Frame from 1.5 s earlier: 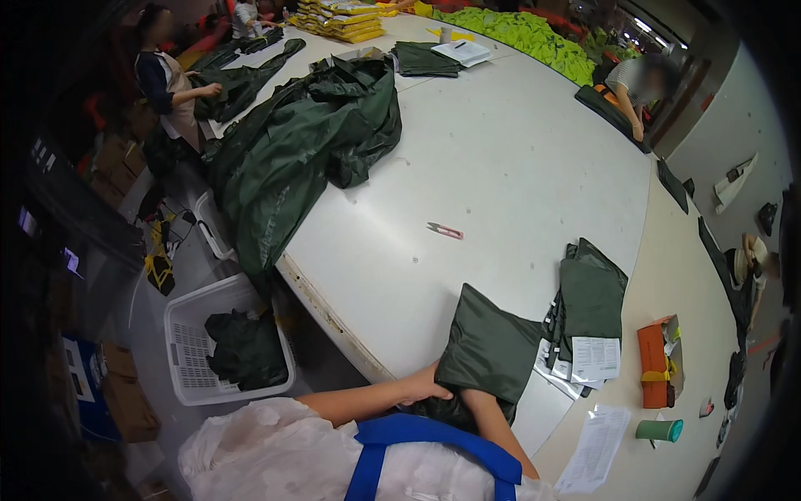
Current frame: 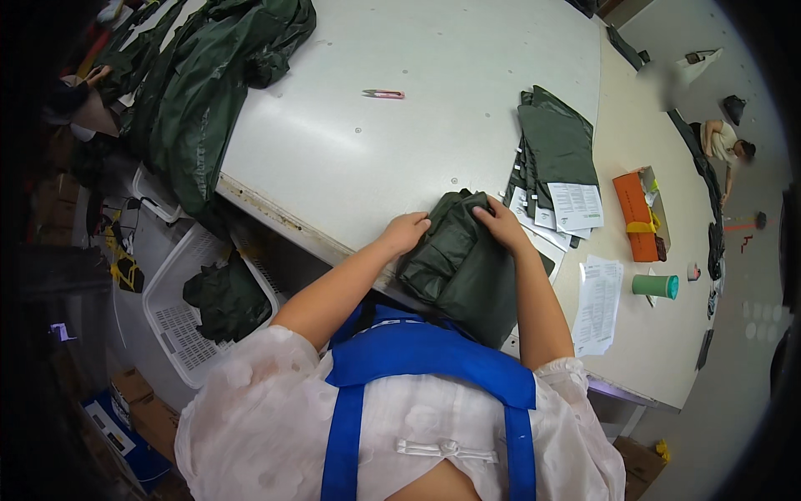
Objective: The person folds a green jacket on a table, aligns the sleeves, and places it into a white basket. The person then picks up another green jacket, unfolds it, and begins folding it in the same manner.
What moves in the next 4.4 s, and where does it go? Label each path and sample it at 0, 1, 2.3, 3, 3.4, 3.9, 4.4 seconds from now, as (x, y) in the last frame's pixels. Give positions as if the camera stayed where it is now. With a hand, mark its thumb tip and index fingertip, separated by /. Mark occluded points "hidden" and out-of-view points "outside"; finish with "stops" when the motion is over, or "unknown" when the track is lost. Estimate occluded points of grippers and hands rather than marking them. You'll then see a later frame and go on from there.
folded dark green jacket: (441, 250) (461, 258) (448, 277) hidden hidden hidden hidden
left hand: (429, 223)/(430, 219) (457, 234)/(451, 225) (469, 256)/(466, 253) (465, 232)/(462, 223) stops
right hand: (474, 213)/(478, 201) (496, 245)/(508, 222) (503, 237)/(500, 230) (488, 242)/(485, 231) (475, 242)/(472, 227) (491, 246)/(488, 230) (482, 228)/(484, 205)

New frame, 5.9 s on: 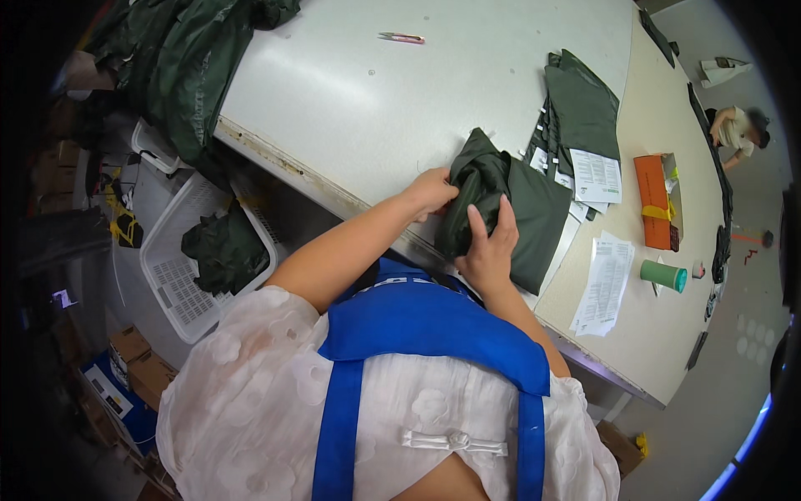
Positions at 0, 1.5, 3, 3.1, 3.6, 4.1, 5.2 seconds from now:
dark green zip pouch: (516, 215) (490, 236) (495, 247) (494, 237) (517, 224) (520, 228) (512, 207)
left hand: (454, 193)/(459, 189) (436, 206)/(433, 197) (467, 204)/(459, 170) (463, 198)/(457, 165) (488, 204)/(485, 195) (492, 206)/(491, 200) (487, 217)/(484, 208)
right hand: (464, 249)/(473, 208) (476, 197)/(481, 165) (501, 182)/(514, 169) (512, 183)/(529, 170) (464, 217)/(480, 188) (466, 224)/(510, 178) (469, 223)/(488, 193)

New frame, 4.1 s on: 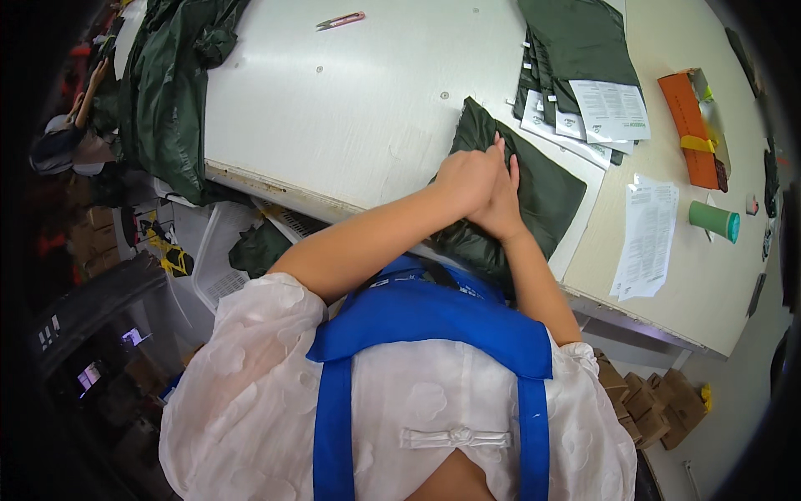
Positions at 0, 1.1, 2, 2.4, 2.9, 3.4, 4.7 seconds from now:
dark green zip pouch: (523, 194) (508, 171) (515, 193) (510, 195) (506, 187) (488, 198) (531, 189)
left hand: (485, 175)/(483, 167) (476, 191)/(473, 180) (469, 191)/(468, 184) (465, 200)/(463, 189) (443, 217)/(440, 195) (455, 174)/(446, 161) (506, 186)/(504, 182)
right hand: (459, 202)/(498, 138) (470, 196)/(483, 158) (455, 259)/(452, 252) (463, 235)/(464, 229) (455, 215)/(456, 210) (466, 169)/(475, 144) (496, 228)/(497, 221)

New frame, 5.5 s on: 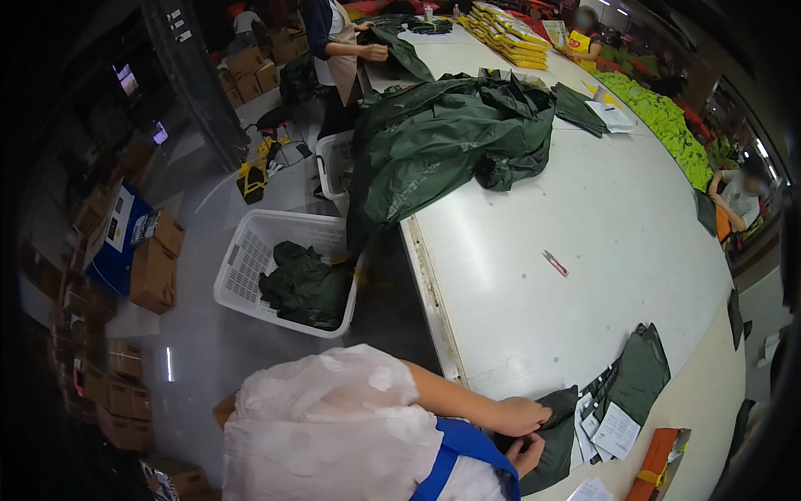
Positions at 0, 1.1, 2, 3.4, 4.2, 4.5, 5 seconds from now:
dark green zip pouch: (548, 441) (525, 437) (526, 436) hidden hidden hidden hidden
pink thread snips: (556, 263) (556, 263) (556, 263) (556, 263) (552, 269) (599, 252) (524, 155)
dark green hooded jacket: (441, 140) (441, 140) (441, 140) (441, 140) (464, 125) (462, 160) (440, 204)
left hand: (534, 428)/(533, 424) (486, 429)/(486, 420) (524, 410)/(529, 393) (486, 414)/(502, 399) (463, 160)/(465, 146) (468, 239)/(472, 243) (434, 296)/(447, 279)
right hand: (522, 439)/(527, 437) (555, 410)/(562, 406) (523, 436)/(552, 441) (544, 473)/(550, 466) (556, 285)/(561, 276) (600, 260)/(600, 259) (504, 173)/(527, 154)

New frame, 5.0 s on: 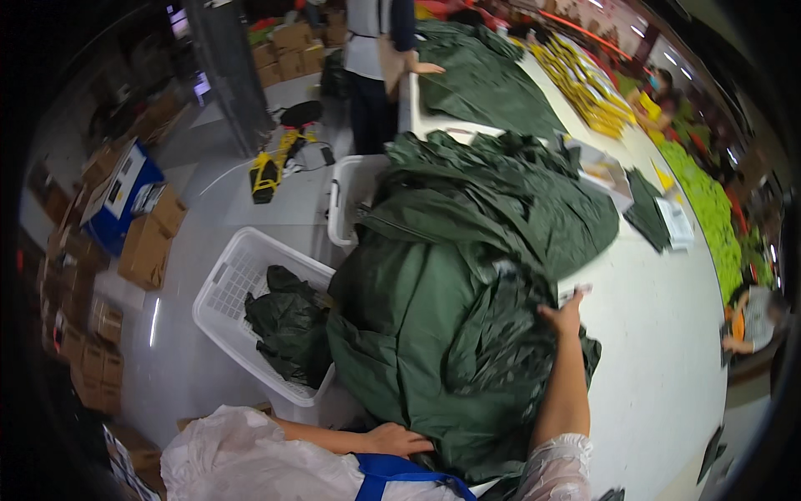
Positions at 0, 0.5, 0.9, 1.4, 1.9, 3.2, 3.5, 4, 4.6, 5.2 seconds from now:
pink thread snips: (576, 292) outside hidden outside (604, 472) hidden hidden hidden outside outside
dark green hooded jacket: (451, 344) (428, 394) outside (635, 449) (610, 415) (574, 452) (544, 449) (542, 445) outside outside
left hand: (411, 456)/(430, 443) (371, 390)/(336, 347) (371, 342)/(388, 323) (700, 374)/(713, 355) (484, 450)/(515, 445) outside outside (425, 471)/(437, 478) outside outside
right hand: (543, 307)/(579, 288) (567, 497)/(579, 492) unknown

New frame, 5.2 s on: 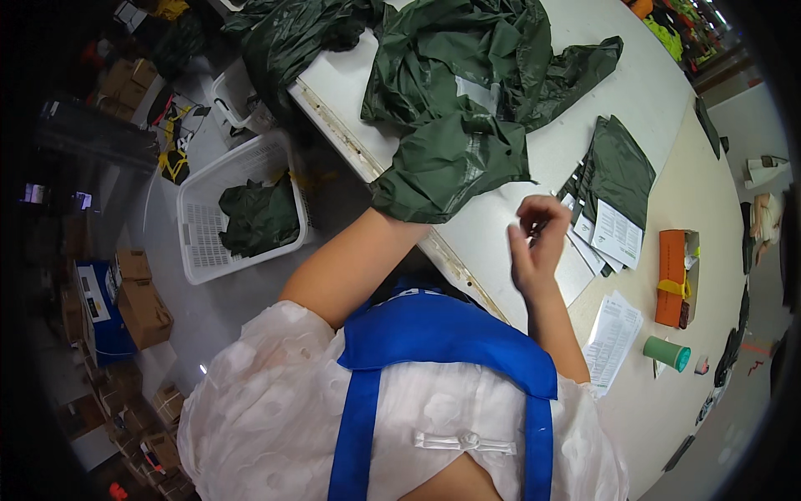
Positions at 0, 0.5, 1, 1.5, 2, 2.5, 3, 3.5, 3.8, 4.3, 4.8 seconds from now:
pink thread snips: (536, 229) (486, 205) (537, 205) (590, 194) (576, 224) (533, 238) hidden hidden hidden hidden hidden
dark green hooded jacket: (463, 81) (461, 80) (454, 75) (456, 78) (476, 106) (482, 119) (472, 127) (471, 131) (473, 134) (470, 136) (464, 135)
left hand: (447, 115)/(480, 115) (462, 115)/(492, 118) (473, 122)/(501, 127) (493, 218)/(495, 220) (401, 243)/(403, 229) (407, 230)/(410, 226) (389, 242)/(383, 228) (458, 248)/(454, 217) (495, 260)/(500, 232) (477, 261)/(478, 236) (473, 264)/(486, 237)
right hand: (517, 220)/(537, 203) (487, 217)/(486, 185) (489, 213)/(535, 175) (579, 198)/(578, 176) (569, 235)/(562, 221) (524, 232)/(526, 209) (516, 297)/(510, 285) (469, 293)/(477, 252) (543, 253)/(549, 243) (488, 259)/(480, 234) (544, 261)/(553, 226)

